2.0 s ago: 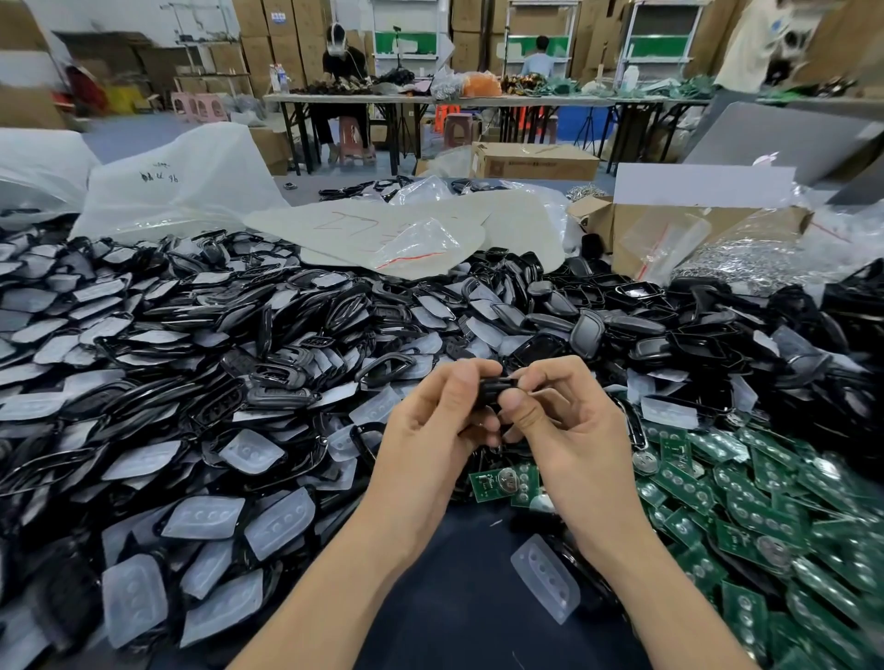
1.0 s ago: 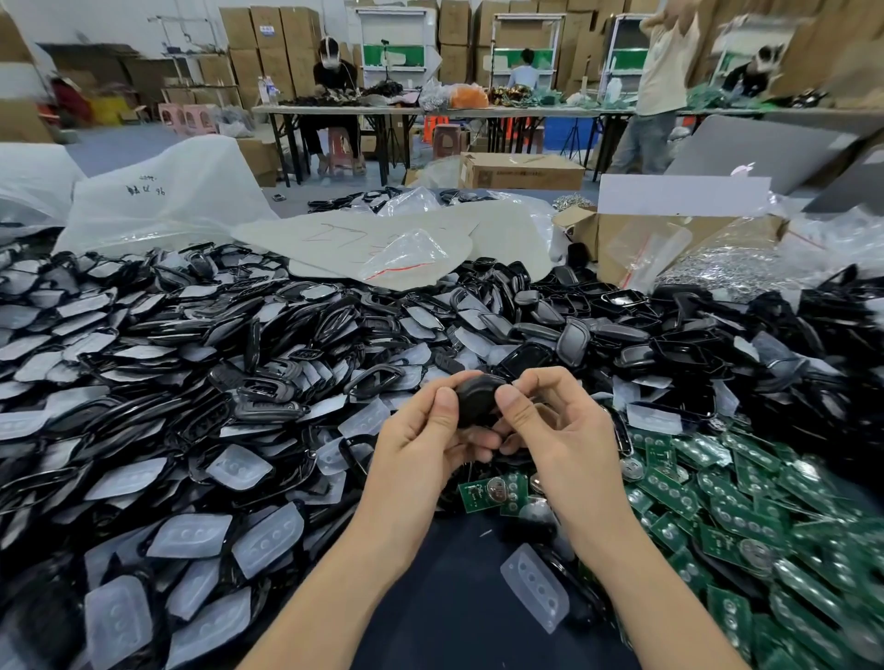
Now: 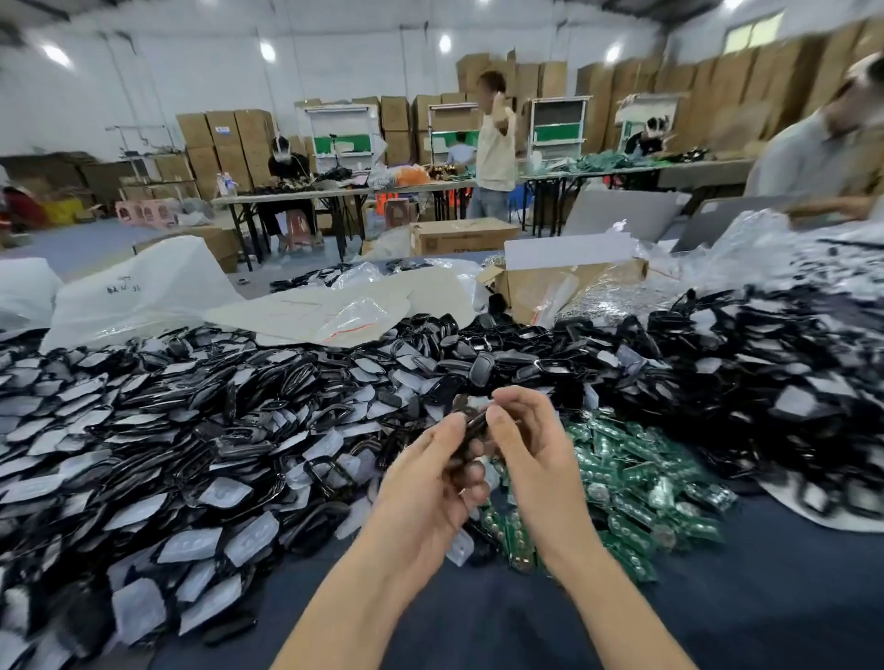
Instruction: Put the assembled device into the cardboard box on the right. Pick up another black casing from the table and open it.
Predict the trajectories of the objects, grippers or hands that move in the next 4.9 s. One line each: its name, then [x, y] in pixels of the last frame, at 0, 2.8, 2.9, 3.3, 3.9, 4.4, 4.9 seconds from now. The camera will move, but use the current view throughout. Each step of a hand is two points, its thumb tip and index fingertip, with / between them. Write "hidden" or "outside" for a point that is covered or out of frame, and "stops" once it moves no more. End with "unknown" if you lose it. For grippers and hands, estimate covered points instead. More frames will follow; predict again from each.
left hand: [470, 419]/[492, 421] [397, 416]/[416, 404] [391, 407]/[407, 397] [340, 366]/[339, 374] [370, 381]/[356, 379] [379, 377]/[356, 377] [384, 378]/[381, 373]

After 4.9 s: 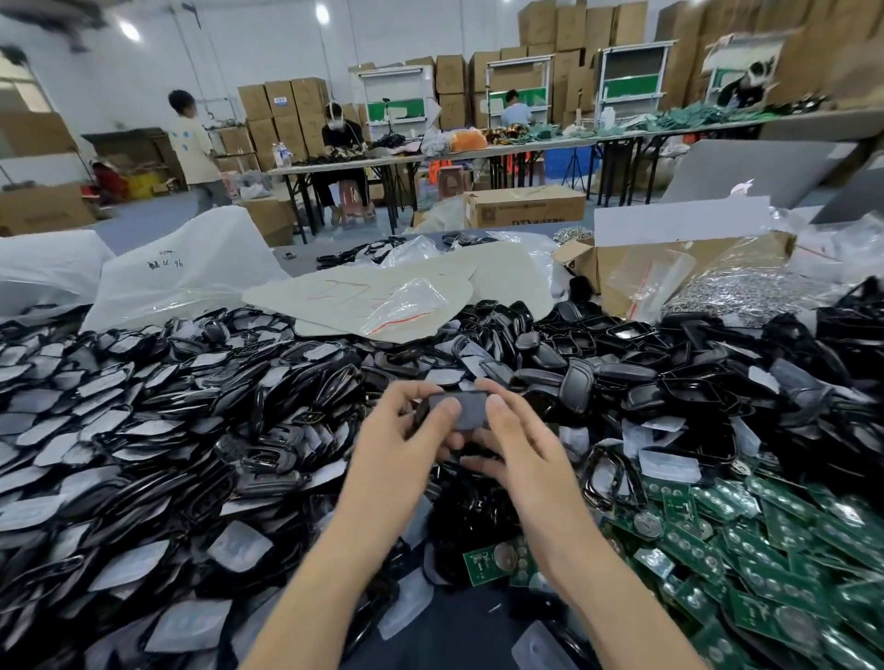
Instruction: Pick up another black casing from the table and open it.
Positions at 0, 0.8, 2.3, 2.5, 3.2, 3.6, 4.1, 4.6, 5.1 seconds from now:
black casing shell: [453, 413] [456, 436] [468, 415] [469, 424] [469, 433] [472, 437] [468, 455] [402, 537] [543, 485]
translucent button cover on black shell half: [459, 410] [457, 431] [466, 419] [467, 425] [468, 436] [466, 439] [462, 457] [398, 535] outside
left hand: [452, 404]/[447, 396] [449, 425]/[456, 418] [456, 428]/[461, 405] [446, 428]/[462, 396] [459, 426]/[480, 409] [451, 427]/[481, 411] [438, 448]/[466, 432] [368, 520]/[412, 514] [420, 635]/[432, 636]
right hand: [482, 399]/[465, 383] [462, 427]/[440, 418] [464, 439]/[476, 437] [457, 438]/[463, 449] [471, 431]/[452, 422] [472, 427]/[459, 423] [465, 447]/[456, 440] [422, 516]/[397, 509] [558, 491]/[540, 468]

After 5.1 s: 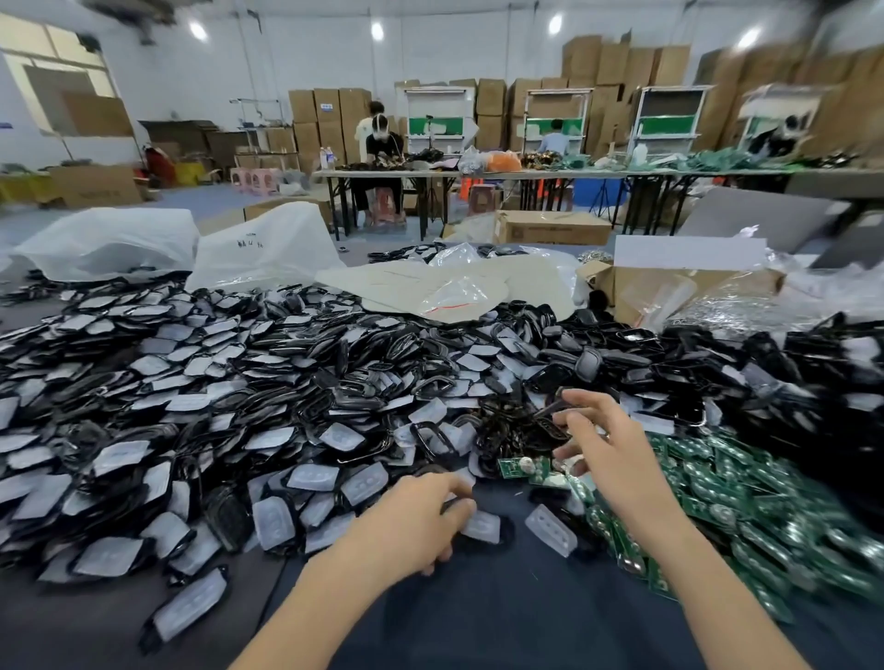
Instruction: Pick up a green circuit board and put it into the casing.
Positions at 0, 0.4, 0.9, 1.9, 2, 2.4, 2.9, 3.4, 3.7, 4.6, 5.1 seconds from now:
black casing shell: [561, 406] [588, 410] [623, 372] [586, 354] [580, 356] [542, 374] [509, 396] [510, 389] [508, 386] [503, 385] [501, 381]
green circuit board: [517, 467] [533, 470] [513, 435] [479, 377] [481, 377] [494, 380] [488, 380] [494, 379] stops
left hand: [470, 494]/[476, 500] [528, 456]/[521, 426] [524, 426]/[522, 431] [477, 372]/[475, 365] [479, 373]/[476, 361] [488, 374]/[487, 366] [478, 371]/[477, 368] [484, 371]/[480, 362] [490, 376]/[487, 365] [488, 378]/[484, 370] [489, 374]/[479, 355]
right hand: [571, 412]/[560, 394] [595, 420]/[579, 402] [625, 383]/[612, 369] [595, 346]/[574, 343] [587, 349]/[562, 344] [536, 382]/[526, 382] [518, 401]/[501, 381] [516, 395]/[506, 374] [517, 392]/[507, 371] [509, 397]/[502, 372] [510, 393]/[504, 371]

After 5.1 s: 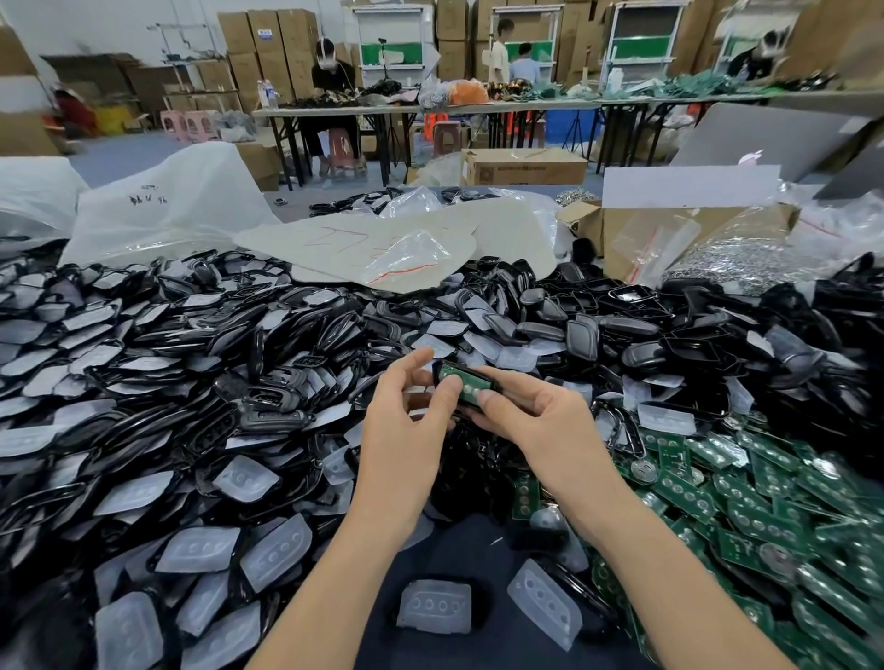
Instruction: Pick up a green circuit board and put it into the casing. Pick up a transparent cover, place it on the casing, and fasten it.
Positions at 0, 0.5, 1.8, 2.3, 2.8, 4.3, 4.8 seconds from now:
black casing shell: [467, 383] [479, 390] [513, 381] [510, 383] [518, 381] [505, 391] [500, 397]
translucent button cover on black shell half: [435, 606] [435, 606] [442, 384] [446, 361] [456, 362] [469, 375] [467, 374]
green circuit board: [464, 384] [480, 390] [515, 377] [501, 384] [516, 382] [502, 393] [497, 397]
left hand: [451, 374]/[436, 347] [468, 385]/[469, 369] [452, 397]/[458, 380] [455, 364]/[448, 343] [462, 368]/[450, 338] [473, 377]/[467, 364] [472, 380]/[464, 364]
right hand: [480, 398]/[471, 370] [470, 398]/[476, 386] [504, 379]/[509, 360] [497, 374]/[485, 357] [499, 382]/[498, 383] [491, 397]/[488, 370] [484, 402]/[486, 366]

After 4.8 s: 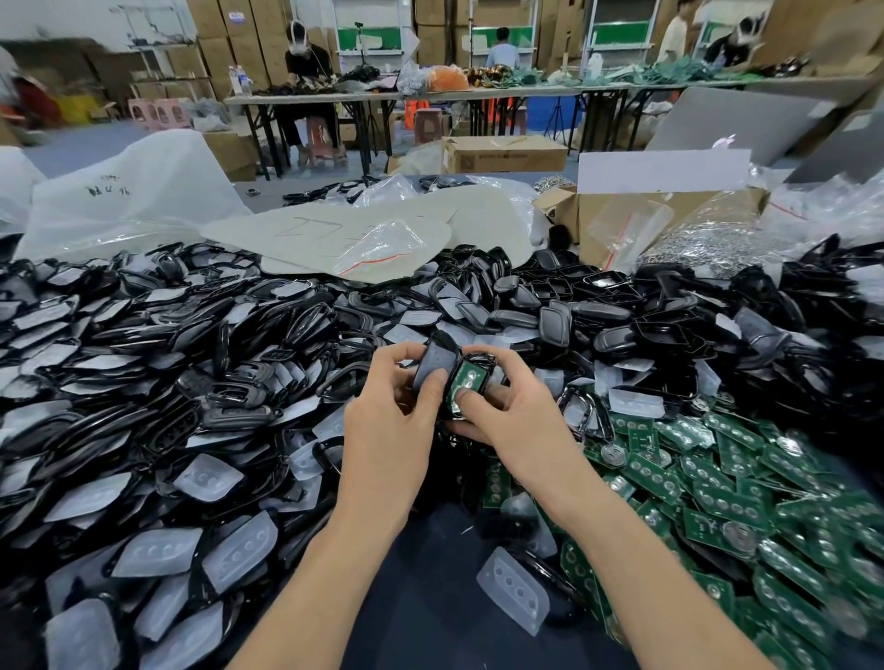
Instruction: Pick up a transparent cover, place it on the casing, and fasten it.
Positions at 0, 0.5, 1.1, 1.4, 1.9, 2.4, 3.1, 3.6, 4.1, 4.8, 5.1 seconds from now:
black casing shell: [470, 385] [470, 381] [469, 378] [471, 373] [477, 368] [492, 357] [471, 371] [470, 373] [478, 367] [480, 351] [482, 350]
translucent button cover on black shell half: [435, 363] [439, 367] [446, 371] [455, 367] [471, 365] [489, 355] [470, 369] [468, 372] [478, 364] [480, 349] [482, 348]
left hand: [440, 369]/[431, 353] [443, 380]/[439, 348] [445, 384]/[444, 355] [443, 383]/[454, 353] [447, 385]/[466, 348] [461, 381]/[454, 338] [466, 386]/[465, 363] [462, 384]/[460, 375] [467, 374]/[460, 345] [443, 361]/[463, 359] [446, 366]/[465, 351]
right hand: [454, 391]/[455, 354] [453, 389]/[454, 354] [449, 383]/[447, 350] [452, 378]/[450, 351] [458, 373]/[467, 339] [473, 357]/[477, 337] [490, 347]/[462, 362] [483, 350]/[463, 367] [496, 345]/[452, 354] [472, 356]/[475, 315] [463, 359]/[480, 311]

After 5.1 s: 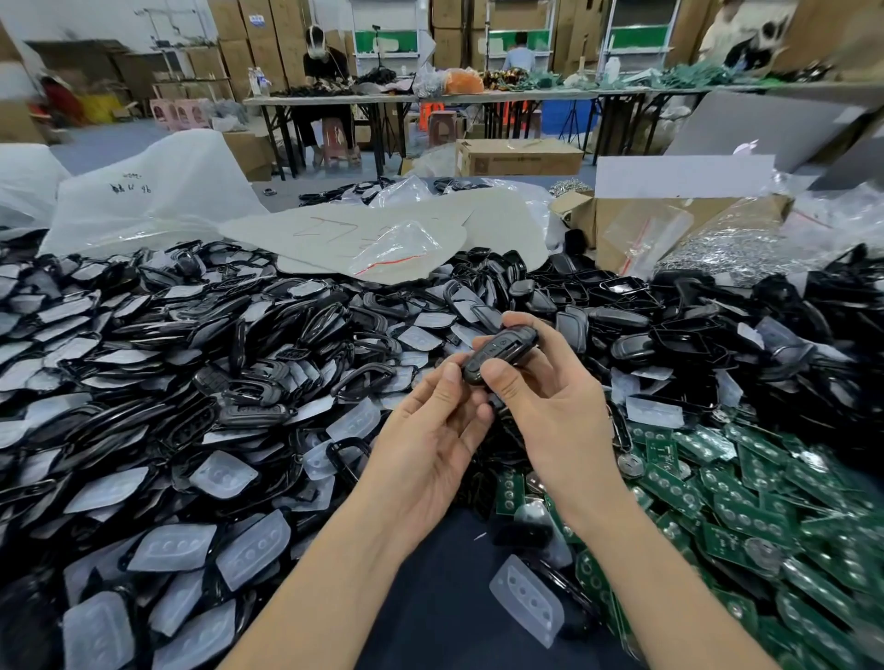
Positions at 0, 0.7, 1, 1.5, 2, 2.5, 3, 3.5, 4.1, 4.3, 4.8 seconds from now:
black casing shell: [500, 355] [498, 366] [485, 375] [481, 383] [480, 384] [483, 375] [489, 373] [489, 372] [490, 367] [499, 361] [497, 369]
translucent button cover on black shell half: [500, 352] [498, 363] [485, 373] [484, 372] [484, 372] [483, 372] [489, 370] [488, 369] [490, 364] [499, 359] [497, 366]
left hand: [463, 369]/[483, 355] [486, 382]/[489, 358] [483, 383]/[481, 363] [480, 384]/[480, 373] [469, 385]/[478, 377] [475, 377]/[476, 360] [486, 381]/[483, 347] [486, 377]/[482, 360] [477, 370]/[481, 367] [462, 361]/[488, 376] [468, 362]/[499, 377]
right hand: [480, 364]/[499, 315] [522, 345]/[480, 351] [510, 355]/[474, 366] [498, 364]/[466, 374] [496, 367]/[463, 376] [508, 355]/[463, 368] [515, 355]/[467, 364] [517, 353]/[468, 364] [513, 350]/[486, 350] [480, 361]/[492, 324] [486, 386]/[487, 330]

